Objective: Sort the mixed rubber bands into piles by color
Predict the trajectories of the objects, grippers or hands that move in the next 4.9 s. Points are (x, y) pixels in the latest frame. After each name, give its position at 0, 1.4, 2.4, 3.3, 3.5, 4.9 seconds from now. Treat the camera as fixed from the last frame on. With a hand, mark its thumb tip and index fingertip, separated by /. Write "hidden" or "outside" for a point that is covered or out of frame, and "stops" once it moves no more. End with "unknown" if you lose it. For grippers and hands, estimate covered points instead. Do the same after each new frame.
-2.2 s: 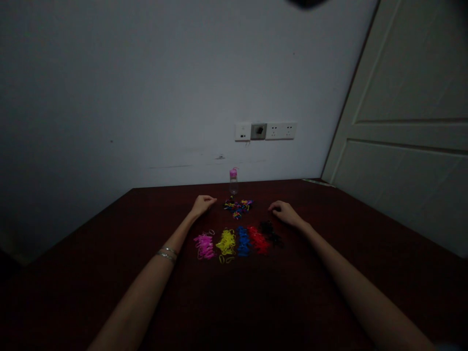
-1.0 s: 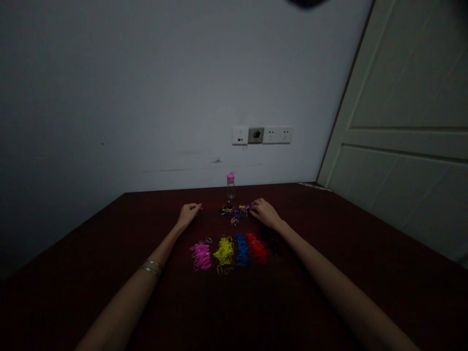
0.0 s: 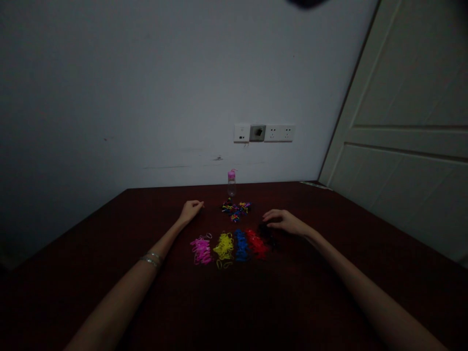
red rubber band: hidden (237, 217) (244, 231) hidden hidden hidden
left hand: (205, 202)/(204, 208) (236, 217)/(238, 218) (240, 229)/(240, 231) (200, 197)/(202, 203) stops
right hand: (268, 225)/(265, 223) (274, 218)/(269, 218) (275, 219)/(270, 219) (274, 217)/(270, 217) (270, 215)/(265, 214) (263, 211)/(262, 211)

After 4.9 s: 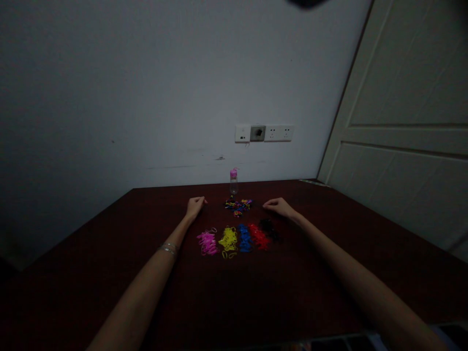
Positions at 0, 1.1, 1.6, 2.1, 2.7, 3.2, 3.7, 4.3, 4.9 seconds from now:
black rubber band: hidden hidden hidden hidden (248, 204) (242, 202) (259, 214) hidden hidden
left hand: (204, 198)/(206, 204) (240, 208)/(243, 206) (246, 207)/(246, 207) (247, 206)/(248, 205) (244, 202)/(246, 202) (238, 204)/(240, 204) (257, 212)/(258, 215) (241, 199)/(241, 202) (191, 199)/(193, 200)
right hand: (264, 208)/(263, 208) (274, 211)/(271, 211) (274, 212)/(270, 212) (273, 212)/(270, 212) (273, 212)/(270, 212) (273, 212)/(271, 213) (273, 212)/(270, 212) (273, 213)/(270, 213) (269, 213)/(267, 213)

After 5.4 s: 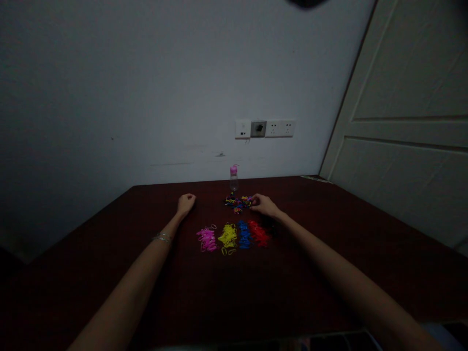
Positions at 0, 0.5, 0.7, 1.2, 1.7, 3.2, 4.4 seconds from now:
black rubber band: hidden (251, 205) (253, 206) (262, 208) (264, 216) hidden hidden
left hand: (194, 197)/(196, 198) (194, 197)/(196, 198) (194, 197)/(196, 199) (195, 198)/(197, 199) (195, 197)/(197, 199) (223, 202)/(223, 204) (245, 209)/(247, 210)
right hand: (251, 209)/(251, 202) (253, 206)/(250, 203) (255, 207)/(252, 203) (265, 211)/(264, 204) (273, 223)/(265, 216) (276, 209)/(274, 204) (276, 209)/(275, 204)

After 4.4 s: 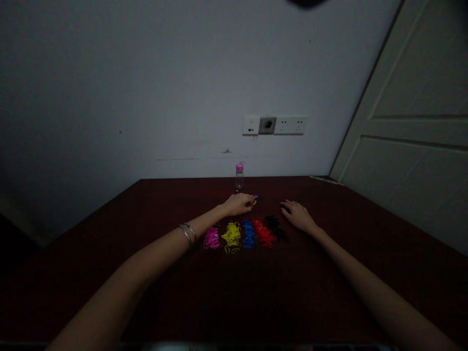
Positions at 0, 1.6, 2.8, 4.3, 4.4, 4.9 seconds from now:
black rubber band: hidden hidden (251, 202) (271, 213) (271, 214) hidden
left hand: (250, 207)/(252, 208) (194, 188)/(196, 189) (193, 187)/(194, 189) (198, 188)/(199, 188) (200, 188)/(201, 188) (218, 195)/(218, 194)
right hand: (282, 209)/(281, 204) (281, 208)/(280, 204) (253, 203)/(253, 205) (275, 215)/(274, 216) (274, 215)/(274, 217) (272, 198)/(274, 204)

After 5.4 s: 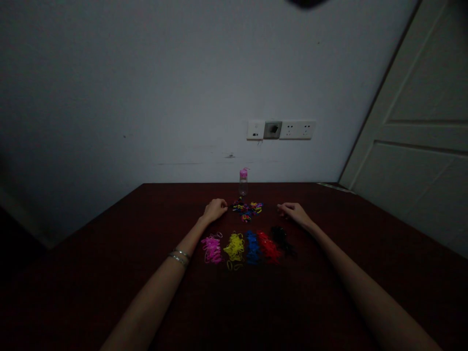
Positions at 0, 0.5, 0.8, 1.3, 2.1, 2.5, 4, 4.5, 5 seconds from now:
left hand: (226, 209)/(227, 206) (227, 208)/(229, 207) (226, 206)/(228, 206) (225, 201)/(227, 202) (244, 211)/(246, 212) (242, 211)/(245, 212) (257, 206)/(256, 209) (213, 197)/(213, 200) (214, 200)/(214, 203)
right hand: (278, 205)/(280, 213) (278, 205)/(279, 213) (278, 205)/(279, 213) (277, 206)/(278, 213) (246, 217)/(244, 197) (251, 215)/(248, 197) (273, 207)/(272, 204) (260, 214)/(258, 212) (250, 219)/(250, 219)

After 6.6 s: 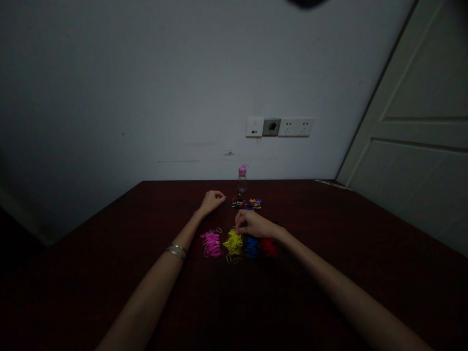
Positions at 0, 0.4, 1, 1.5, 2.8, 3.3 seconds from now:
left hand: (225, 198)/(225, 200) (239, 211)/(241, 210) (241, 215)/(241, 213) (238, 214)/(241, 213) (235, 212)/(237, 214) (225, 207)/(228, 209)
right hand: (237, 232)/(236, 233) (255, 204)/(256, 206) (274, 202)/(276, 205) stops

